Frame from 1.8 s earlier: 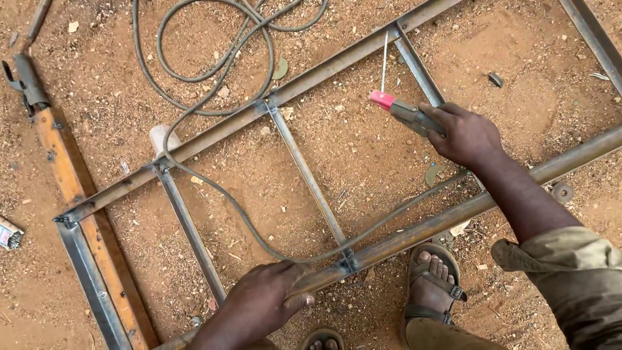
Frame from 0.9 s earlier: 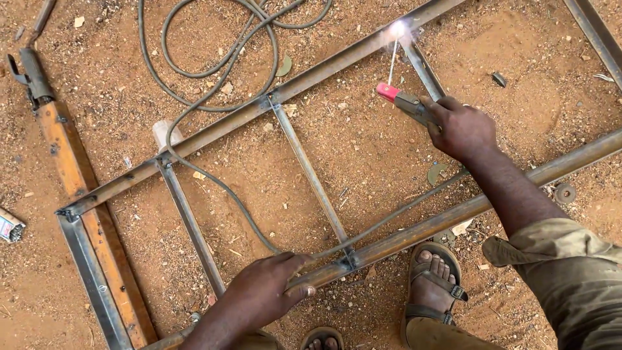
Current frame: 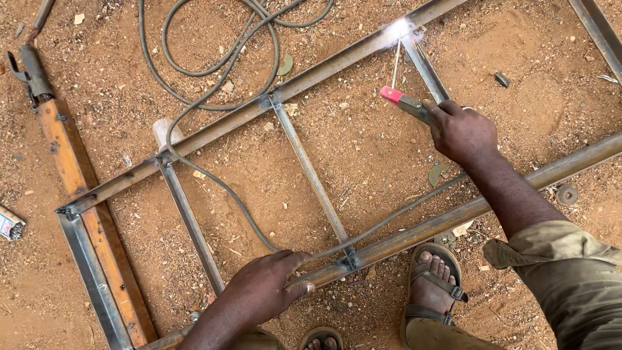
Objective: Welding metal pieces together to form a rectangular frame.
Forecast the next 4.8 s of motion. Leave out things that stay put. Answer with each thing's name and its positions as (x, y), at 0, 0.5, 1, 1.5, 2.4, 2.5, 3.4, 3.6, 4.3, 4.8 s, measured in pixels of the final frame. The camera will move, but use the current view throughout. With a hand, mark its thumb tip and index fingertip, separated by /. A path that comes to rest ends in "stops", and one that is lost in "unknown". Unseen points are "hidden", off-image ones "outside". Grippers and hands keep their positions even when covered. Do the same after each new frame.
electrode holder with red tip and welding rod: (417, 110) (411, 122) (416, 114) (416, 111) (518, 76) (508, 83) (465, 88) (469, 85) (460, 89) (478, 69)
left hand: (311, 291)/(306, 262) (312, 289)/(305, 259) (314, 289)/(309, 260) (315, 291)/(309, 258) (311, 210)/(277, 177) (316, 209)/(279, 175) (321, 183)/(290, 154) (302, 192)/(275, 167) (289, 176)/(272, 164) (280, 182)/(270, 180)
right hand: (434, 126)/(426, 102) (427, 142)/(422, 118) (431, 132)/(426, 106) (433, 130)/(426, 104) (520, 91)/(514, 93) (503, 93)/(508, 89) (463, 103)/(464, 97) (466, 102)/(468, 96) (461, 100)/(455, 97) (464, 97)/(486, 81)

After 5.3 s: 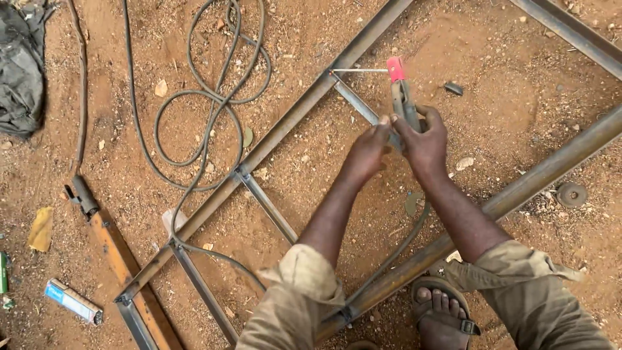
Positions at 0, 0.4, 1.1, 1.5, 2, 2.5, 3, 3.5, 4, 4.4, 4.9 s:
electrode holder with red tip and welding rod: (403, 101) (410, 113) (403, 114) (404, 115) (403, 118) (406, 120) (410, 119) (407, 116) (445, 115) (402, 140) (387, 159)
left hand: (384, 118)/(389, 125) (383, 112)/(394, 121) (405, 123)/(404, 134) (295, 131)/(279, 109) (270, 142)/(277, 123) (269, 144)/(277, 125) (276, 142)/(276, 127) (273, 142)/(277, 123) (278, 134)/(277, 127) (272, 146)/(276, 110) (277, 145)/(277, 110)
right hand: (398, 119)/(413, 110) (407, 117)/(411, 119) (398, 136)/(414, 121) (395, 137)/(414, 121) (398, 140)/(412, 127) (398, 143)/(418, 126) (399, 146)/(419, 127) (401, 138)/(414, 123) (429, 142)/(457, 121) (400, 183)/(416, 137) (406, 184)/(409, 158)

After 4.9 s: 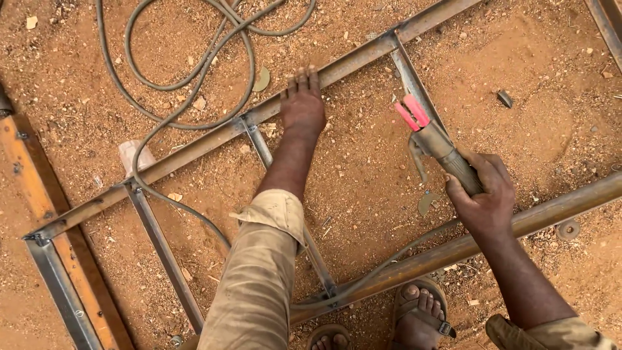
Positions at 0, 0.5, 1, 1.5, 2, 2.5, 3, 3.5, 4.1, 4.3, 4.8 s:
electrode holder with red tip and welding rod: (437, 146) (410, 120) (403, 116) (448, 95) (405, 119) (413, 115) (407, 114) (404, 113) (399, 115) (403, 115) (488, 83)
right hand: (451, 176)/(464, 149) (422, 147)/(435, 121) (414, 147)/(427, 117) (450, 131)/(467, 104) (419, 152)/(427, 123) (424, 145)/(435, 113) (419, 148)/(429, 118) (417, 145)/(426, 116) (413, 150)/(425, 122) (415, 150)/(427, 120) (495, 109)/(501, 95)

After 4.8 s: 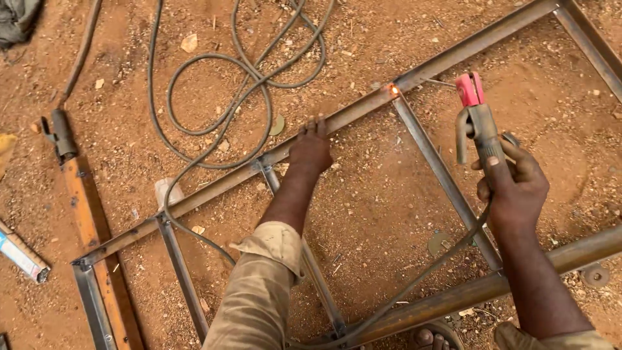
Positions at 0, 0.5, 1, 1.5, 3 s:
electrode holder with red tip and welding rod: (484, 131) (483, 109) (485, 92) (486, 94) (496, 164)
right hand: (490, 155)/(498, 142) (504, 132)/(496, 123) (510, 106)/(497, 105) (513, 107)/(500, 108) (494, 193)/(492, 183)

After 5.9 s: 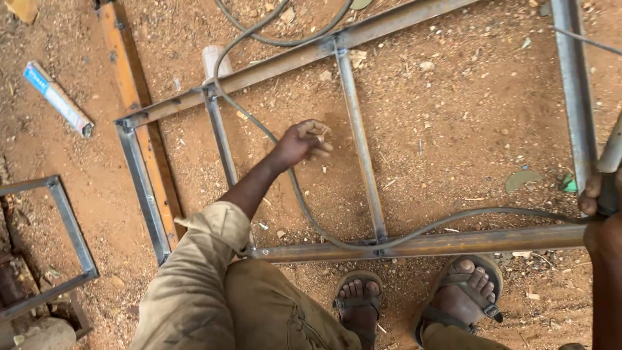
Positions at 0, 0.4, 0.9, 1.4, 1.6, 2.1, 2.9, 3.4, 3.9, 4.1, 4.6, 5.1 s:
electrode holder with red tip and welding rod: (610, 156) outside outside outside outside outside outside outside outside outside outside outside
short thin metal rod piece: (317, 137) (374, 119) (499, 15) (534, 1) outside outside outside outside outside outside outside outside
left hand: (324, 135)/(329, 132) (381, 123)/(381, 122) (510, 16)/(504, 15) (526, 7)/(524, 5) (533, 2)/outside (532, 4)/(528, 1) (534, 7)/(530, 2) (529, 4)/outside (524, 4)/outside (524, 3)/outside (513, 16)/outside (521, 10)/outside
right hand: outside/(601, 177) outside outside outside outside outside outside outside outside (614, 121)/outside (617, 117)/outside (621, 115)/outside

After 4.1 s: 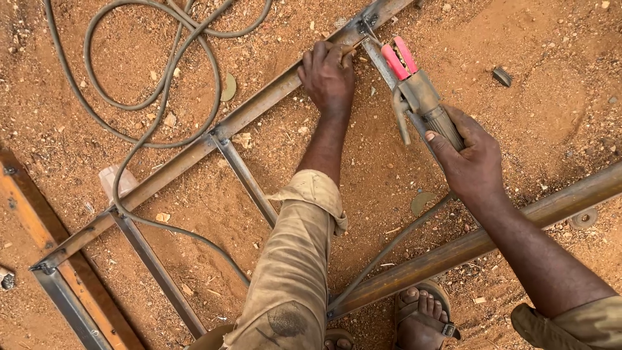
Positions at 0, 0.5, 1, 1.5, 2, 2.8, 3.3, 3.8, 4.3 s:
electrode holder with red tip and welding rod: (422, 97) (423, 94) (425, 92) (443, 95) (433, 89) (422, 75) (421, 72) (434, 69) (422, 64)
left hand: (347, 55)/(342, 49) (347, 65)/(338, 47) (350, 58)/(341, 47) (349, 50)/(340, 43) (348, 68)/(344, 45) outside outside/(327, 338) outside/(318, 334) outside/(320, 335)
right hand: (429, 137)/(440, 108) (429, 134)/(442, 106) (431, 131)/(444, 105) (447, 138)/(458, 110) (439, 131)/(447, 104) (431, 120)/(439, 98) (429, 116)/(436, 94) (441, 111)/(446, 88) (432, 106)/(435, 86)

